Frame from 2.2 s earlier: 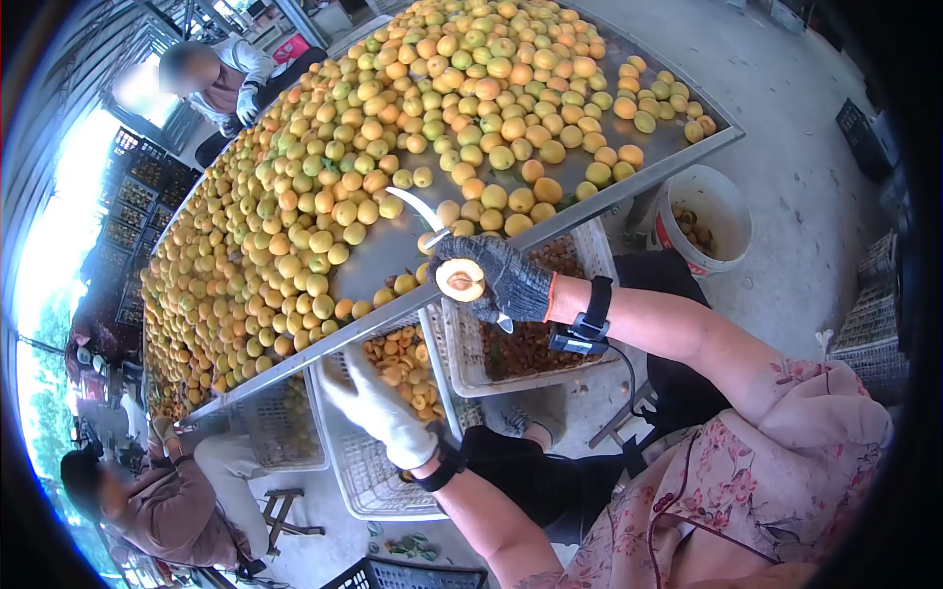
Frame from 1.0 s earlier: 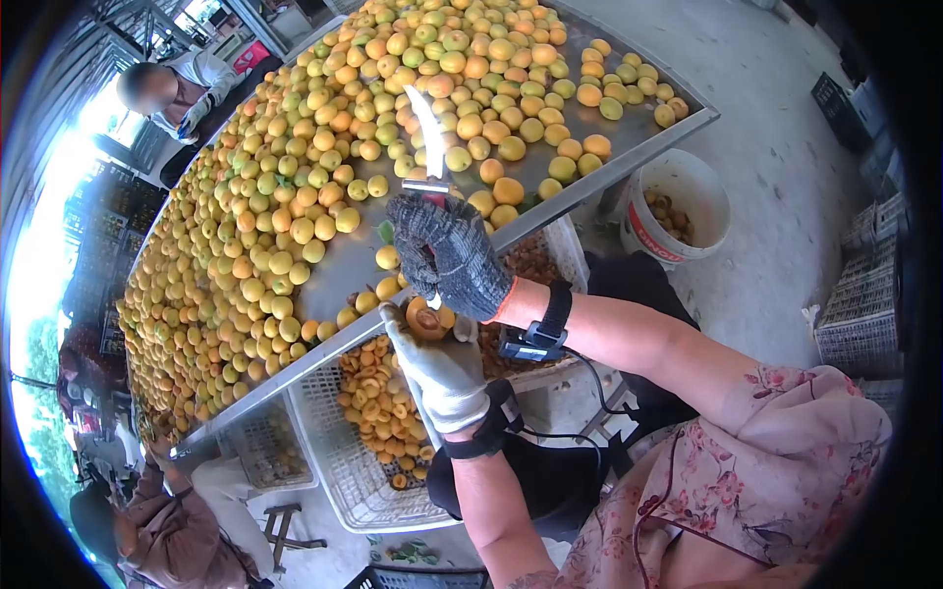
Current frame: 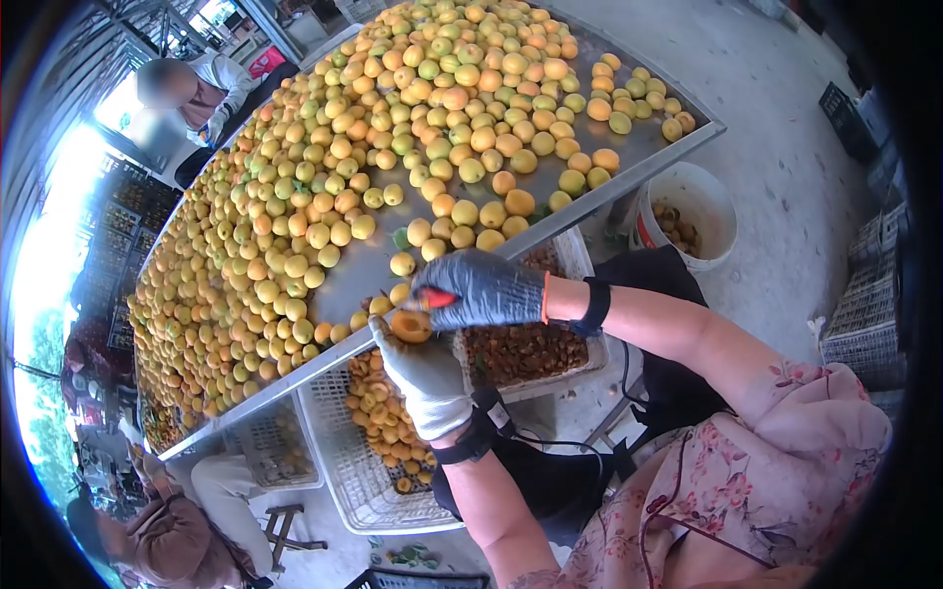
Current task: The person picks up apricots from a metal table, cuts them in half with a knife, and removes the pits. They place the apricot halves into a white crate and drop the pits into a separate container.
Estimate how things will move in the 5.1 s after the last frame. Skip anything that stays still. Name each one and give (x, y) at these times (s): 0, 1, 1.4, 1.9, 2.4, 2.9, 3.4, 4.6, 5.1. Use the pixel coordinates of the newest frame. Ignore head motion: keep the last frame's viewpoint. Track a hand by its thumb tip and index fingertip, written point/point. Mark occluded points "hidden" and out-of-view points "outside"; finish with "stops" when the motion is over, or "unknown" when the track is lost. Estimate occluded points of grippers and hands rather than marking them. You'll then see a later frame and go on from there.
curved knife with red handle: (421, 299) (495, 251) (500, 216) (489, 202) (495, 192) (497, 191) (493, 198) (480, 201) (461, 206)
small yellow apricot: hidden hidden hidden hidden hidden hidden hidden (254, 422) (278, 463)
left hand: (372, 320)/(398, 293) (342, 215)/(318, 208) (381, 198)/(359, 188) (363, 216)/(350, 205) (320, 182)/(314, 162) (295, 137)/(291, 140) (314, 186)/(306, 171) (270, 429)/(264, 420) (283, 461)/(272, 463)
right hand: (426, 312)/(427, 299) (506, 262)/(509, 249) (509, 229)/(514, 220) (497, 214)/(504, 207) (501, 203)/(509, 195) (505, 202)/(510, 193) (500, 208)/(505, 200) (480, 220)/(479, 210) (464, 225)/(461, 215)

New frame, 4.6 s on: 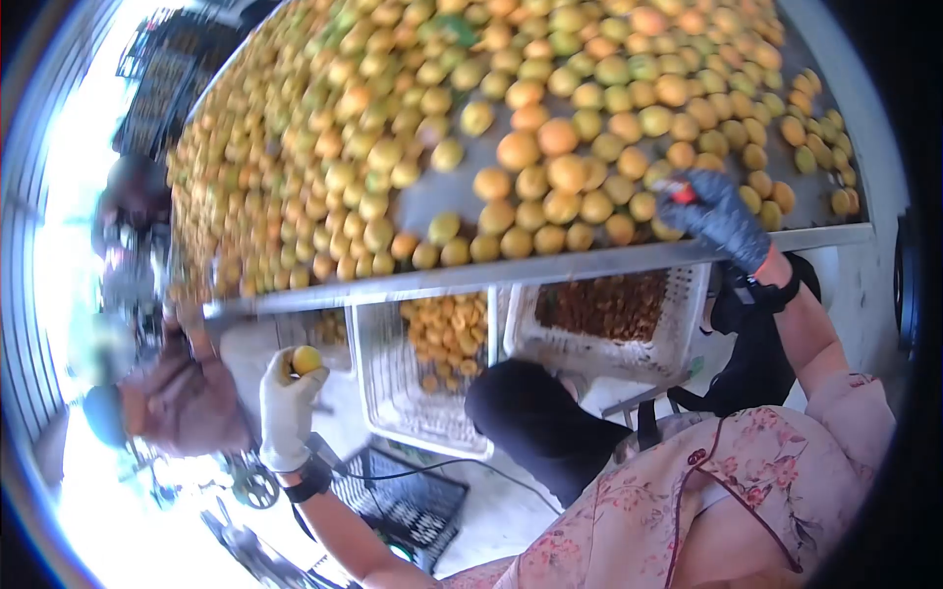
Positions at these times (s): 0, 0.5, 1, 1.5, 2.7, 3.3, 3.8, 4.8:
curved knife with red handle: (670, 190) (649, 187) (658, 176) (659, 175) (674, 194) (675, 179) (685, 187) (691, 408)
left hand: (326, 373)/(317, 354) (323, 368)/(309, 364) (375, 199)/(359, 175) (387, 201)/(379, 173) (415, 92)/(413, 77) (480, 51)/(470, 44) (496, 53)/(481, 48) (611, 351)/(619, 312)
right hand: (662, 215)/(663, 198) (644, 212)/(642, 196) (654, 205)/(656, 191) (658, 204)/(664, 185) (677, 218)/(684, 201) (685, 204)/(682, 195) (690, 210)/(685, 201) (684, 433)/(701, 404)

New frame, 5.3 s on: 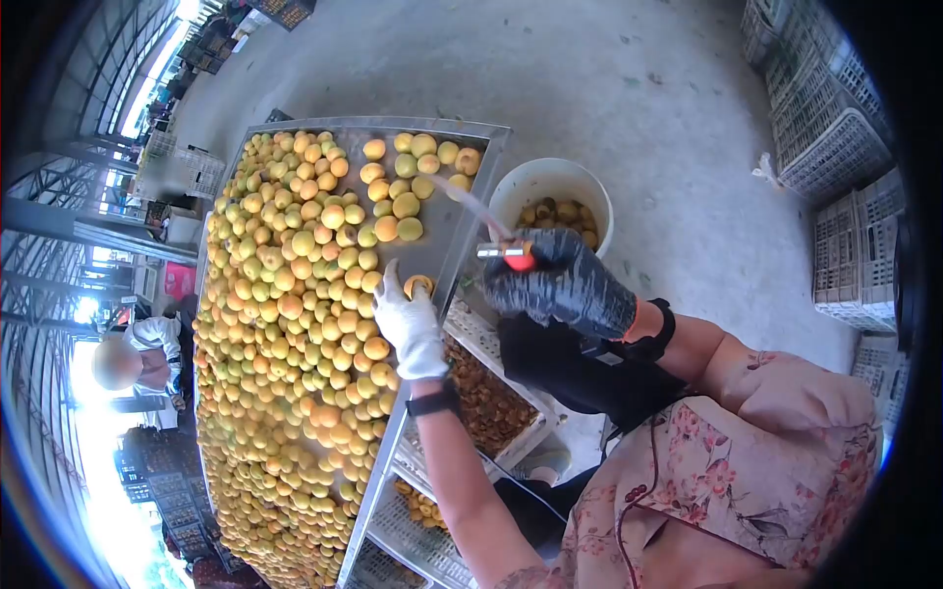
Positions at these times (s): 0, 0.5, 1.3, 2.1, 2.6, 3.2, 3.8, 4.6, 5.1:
curved knife with red handle: (504, 246) (404, 329) (365, 467) (389, 491) (388, 480) (384, 468) (383, 471) (365, 444) (351, 445)
orange apricot: (418, 289) (366, 367) (387, 484) (361, 494) (363, 487) (363, 470) (366, 472) (369, 488) (371, 498)
left hand: (423, 284)/(398, 263) (366, 383)/(348, 354) (384, 500)/(376, 476) (361, 514)/(348, 484) (361, 498)/(358, 477) (353, 484)/(362, 457) (354, 484)/(362, 454) (375, 472)/(373, 457) (354, 501)/(371, 490)
right hand: (488, 298)/(482, 277) (419, 341)/(406, 333) (387, 487)/(388, 469) (403, 496)/(398, 481) (398, 486)/(397, 470) (391, 473)/(391, 460) (392, 476)/(396, 464) (364, 461)/(383, 448) (375, 471)/(353, 456)

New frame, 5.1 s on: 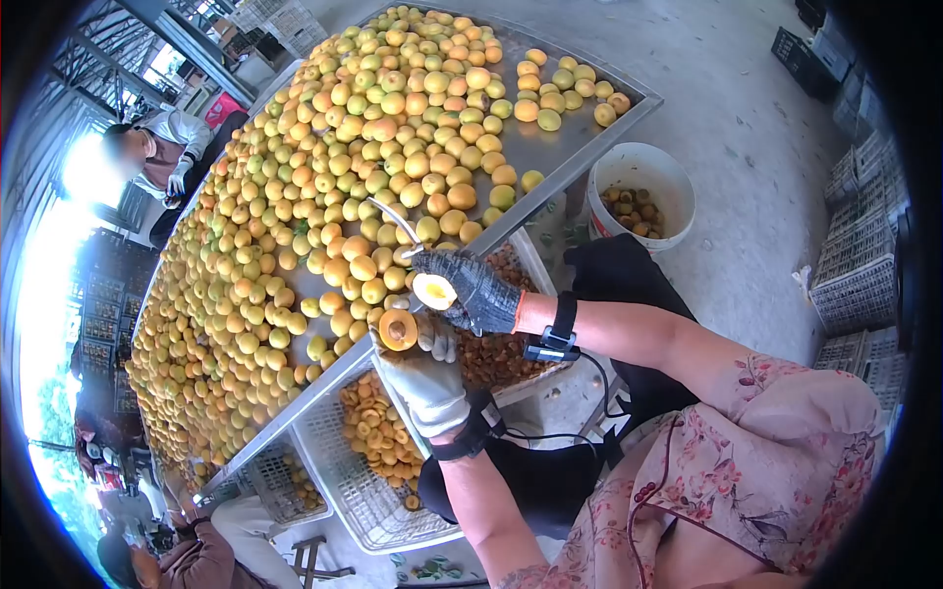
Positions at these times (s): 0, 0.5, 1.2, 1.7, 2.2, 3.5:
curved knife with red handle: (415, 250) (432, 214) (445, 194) (461, 196) (436, 194) (453, 241)
orange apricot: (398, 330) (424, 338) (449, 313) (448, 314) (448, 304) (416, 306)
apricot half: (433, 292) (435, 264) (440, 251) (453, 232) (438, 245) (473, 277)
left hand: (369, 328)/(409, 316) (393, 331)/(427, 314) (418, 304)/(438, 292) (417, 308)/(434, 294) (411, 292)/(437, 282) (380, 308)/(400, 284)
right hand: (421, 299)/(408, 266) (417, 268)/(419, 246) (436, 253)/(429, 211) (461, 197)/(444, 203) (434, 237)/(433, 207) (450, 254)/(461, 277)

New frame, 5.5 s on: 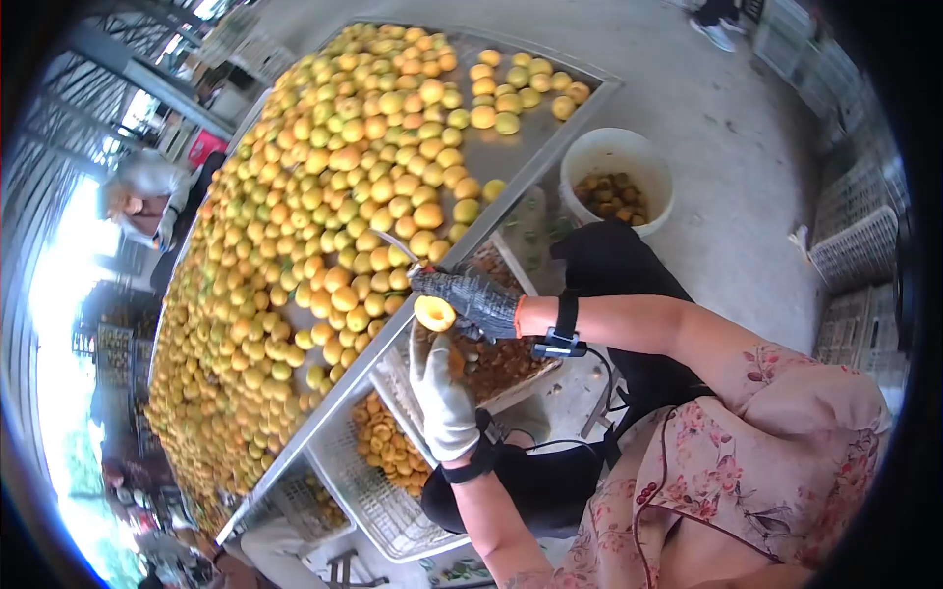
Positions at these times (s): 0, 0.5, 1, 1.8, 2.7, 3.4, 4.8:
curved knife with red handle: (415, 268) (394, 314) (418, 243) (397, 335) (397, 336) (403, 322) (409, 280)
orange apricot: (446, 358) (369, 472) hidden hidden hidden hidden hidden
apricot half: (433, 312) (351, 466) hidden hidden hidden hidden hidden
orange apricot: hidden hidden (338, 288) (353, 333) (367, 331) (380, 318) hidden
left hand: (454, 345)/(429, 313) (352, 469)/(347, 463) (348, 295)/(325, 281) (347, 349)/(342, 325) (373, 335)/(374, 316) (367, 328)/(386, 310) (417, 308)/(410, 304)
right hand: (416, 281)/(422, 299) (399, 327)/(414, 316) (431, 252)/(435, 256) (415, 343)/(409, 330) (407, 339)/(413, 334) (413, 328)/(416, 324) (411, 281)/(418, 304)

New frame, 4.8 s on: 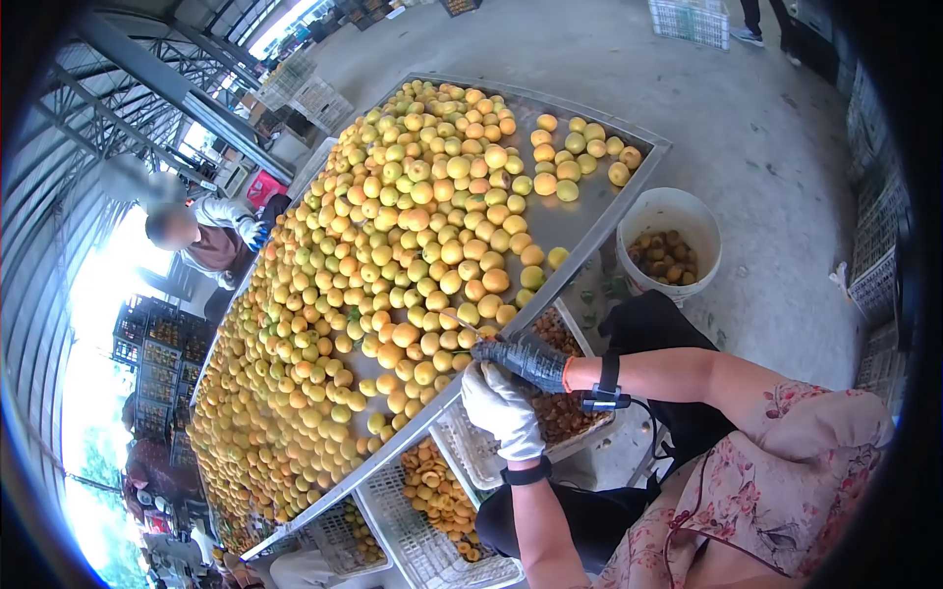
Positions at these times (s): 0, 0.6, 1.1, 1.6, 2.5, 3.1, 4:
curved knife with red handle: (480, 340) (471, 360) (469, 356) (463, 367) (472, 301) (485, 291) (463, 318)
orange apricot: hidden hidden hidden (477, 395) (494, 396) (498, 389) (506, 404)
apricot half: hidden hidden hidden hidden (477, 354) (486, 334) (480, 363)
left hand: (488, 367)/(481, 362) (469, 379)/(482, 369) (463, 380)/(475, 368) (464, 379)/(488, 369) (463, 389)/(480, 369) (473, 380)/(495, 386) (467, 398)/(486, 376)
right hand: (482, 341)/(487, 362) (471, 372)/(487, 363) (467, 366)/(481, 362) (468, 374)/(472, 364) (465, 331)/(457, 326) (481, 314)/(483, 325) (465, 367)/(457, 345)

